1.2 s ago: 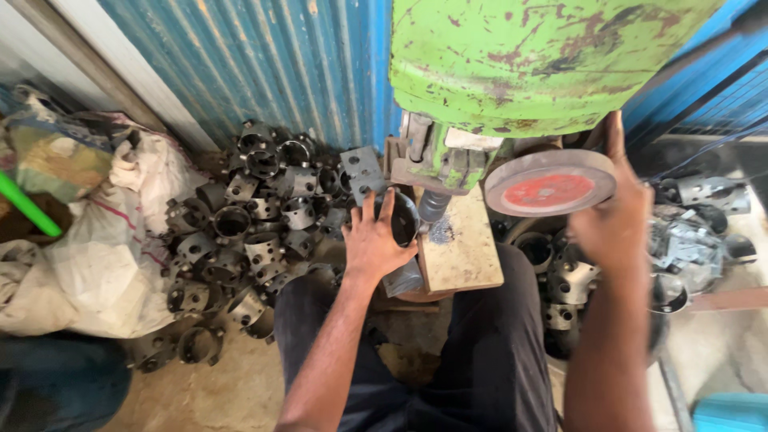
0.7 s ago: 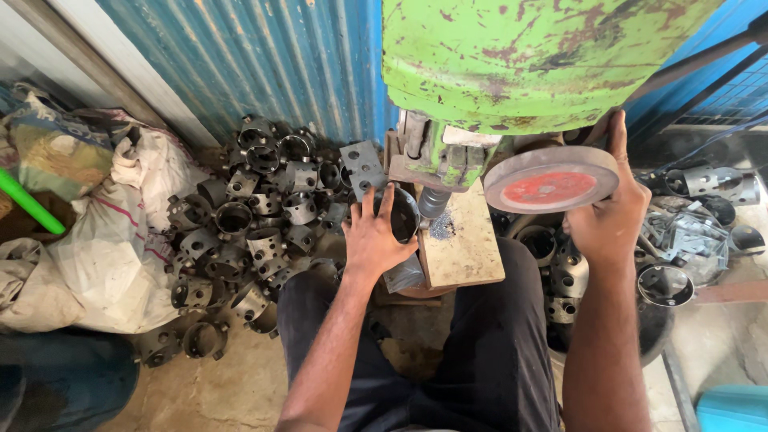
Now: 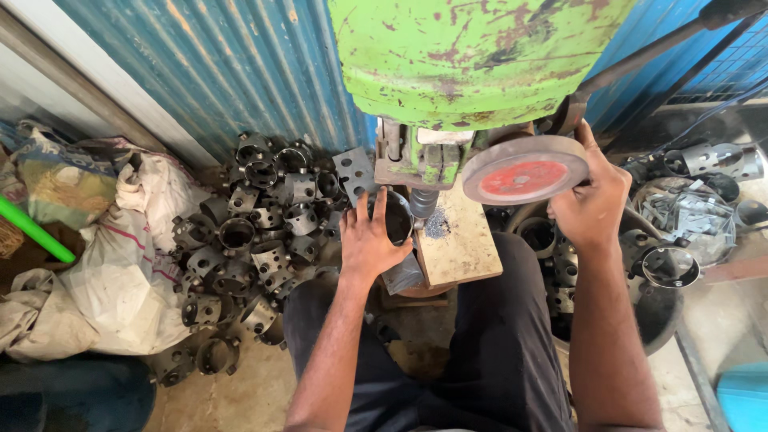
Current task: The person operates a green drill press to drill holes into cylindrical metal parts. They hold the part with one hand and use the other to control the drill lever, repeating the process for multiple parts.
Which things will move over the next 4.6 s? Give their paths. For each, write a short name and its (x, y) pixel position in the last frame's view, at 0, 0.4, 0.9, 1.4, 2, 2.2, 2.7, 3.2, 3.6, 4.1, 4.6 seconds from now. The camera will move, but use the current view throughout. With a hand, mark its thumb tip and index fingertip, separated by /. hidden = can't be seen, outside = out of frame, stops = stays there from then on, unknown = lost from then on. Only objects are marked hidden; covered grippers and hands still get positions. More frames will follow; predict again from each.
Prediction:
cylindrical metal part with holes: (391, 217) (391, 217) (391, 216) (391, 216) (390, 215) (390, 214) (391, 213) (250, 217) hidden hidden hidden
left hand: (408, 242)/(380, 187) (408, 243)/(380, 188) (408, 243)/(380, 188) (407, 243)/(382, 187) (407, 242)/(384, 185) (406, 240)/(384, 184) (409, 240)/(387, 181) (252, 211)/(200, 236) (483, 300)/(470, 269) (621, 274)/(592, 193) (658, 298)/(646, 227)
right hand: (560, 168)/(572, 125) (560, 167)/(573, 127) (560, 166)/(580, 119) (560, 165)/(573, 122) (563, 166)/(570, 116) (562, 167)/(569, 119) (618, 187)/(611, 169) (622, 191)/(629, 171) (631, 209)/(654, 183) (582, 313)/(605, 263) (558, 239)/(600, 189)

